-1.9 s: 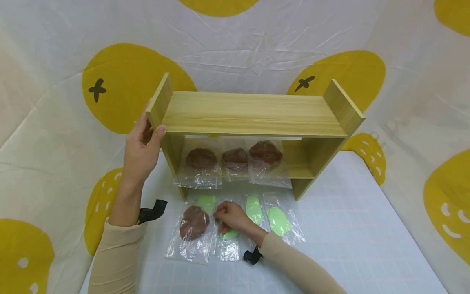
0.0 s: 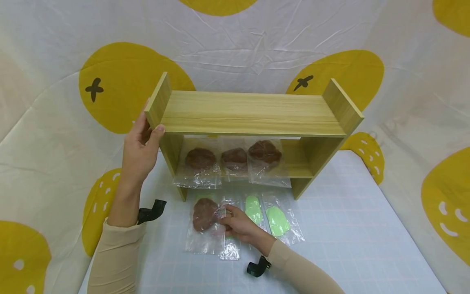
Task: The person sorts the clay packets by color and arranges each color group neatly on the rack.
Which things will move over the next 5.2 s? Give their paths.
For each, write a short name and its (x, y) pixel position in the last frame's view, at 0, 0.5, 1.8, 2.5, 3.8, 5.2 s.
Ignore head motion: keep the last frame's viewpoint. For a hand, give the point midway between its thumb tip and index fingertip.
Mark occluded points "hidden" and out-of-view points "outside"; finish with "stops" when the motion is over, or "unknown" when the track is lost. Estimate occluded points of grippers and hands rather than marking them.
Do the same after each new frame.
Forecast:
clear packet of brown clay: (206, 220) (213, 221) (244, 222) (272, 200) (292, 168) (290, 158)
right hand: (215, 217) (228, 215) (262, 220) (292, 197) (313, 180) (308, 175)

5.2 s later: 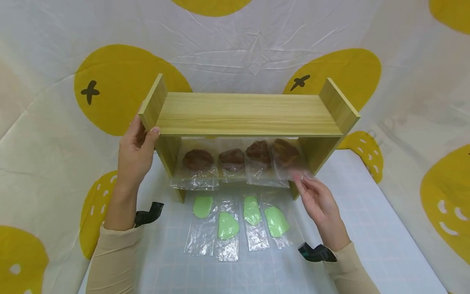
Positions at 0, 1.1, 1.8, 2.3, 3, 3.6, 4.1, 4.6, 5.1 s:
wide packet of green clay: (279, 220) (279, 220) (279, 220) (279, 220) (277, 219) (275, 221) (275, 221) (269, 228) (255, 232)
right hand: (306, 175) (301, 198) (295, 210) (291, 215) (290, 216) (288, 221) (287, 221) (281, 224) (269, 226)

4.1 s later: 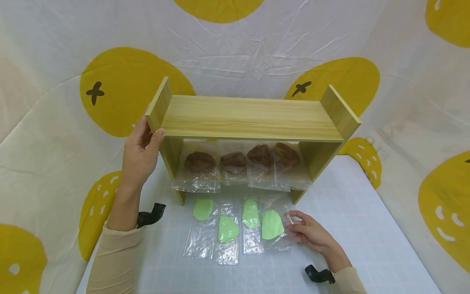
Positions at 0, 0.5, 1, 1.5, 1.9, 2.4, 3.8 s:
wide packet of green clay: (275, 224) (269, 230) (257, 234) (261, 217) (262, 206) (264, 180) (190, 92)
right hand: (287, 224) (281, 227) (270, 229) (279, 213) (282, 203) (283, 180) (205, 83)

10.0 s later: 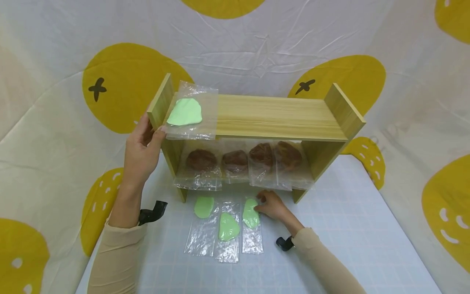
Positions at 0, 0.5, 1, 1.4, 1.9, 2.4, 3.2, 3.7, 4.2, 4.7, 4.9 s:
narrow packet of green clay: (252, 221) (251, 223) (252, 220) (253, 220) (252, 221) (252, 224) (255, 226) (263, 214) (273, 182) (275, 135) (267, 113)
right hand: (255, 205) (255, 207) (254, 201) (256, 204) (258, 207) (258, 211) (260, 216) (270, 203) (284, 168) (288, 115) (281, 95)

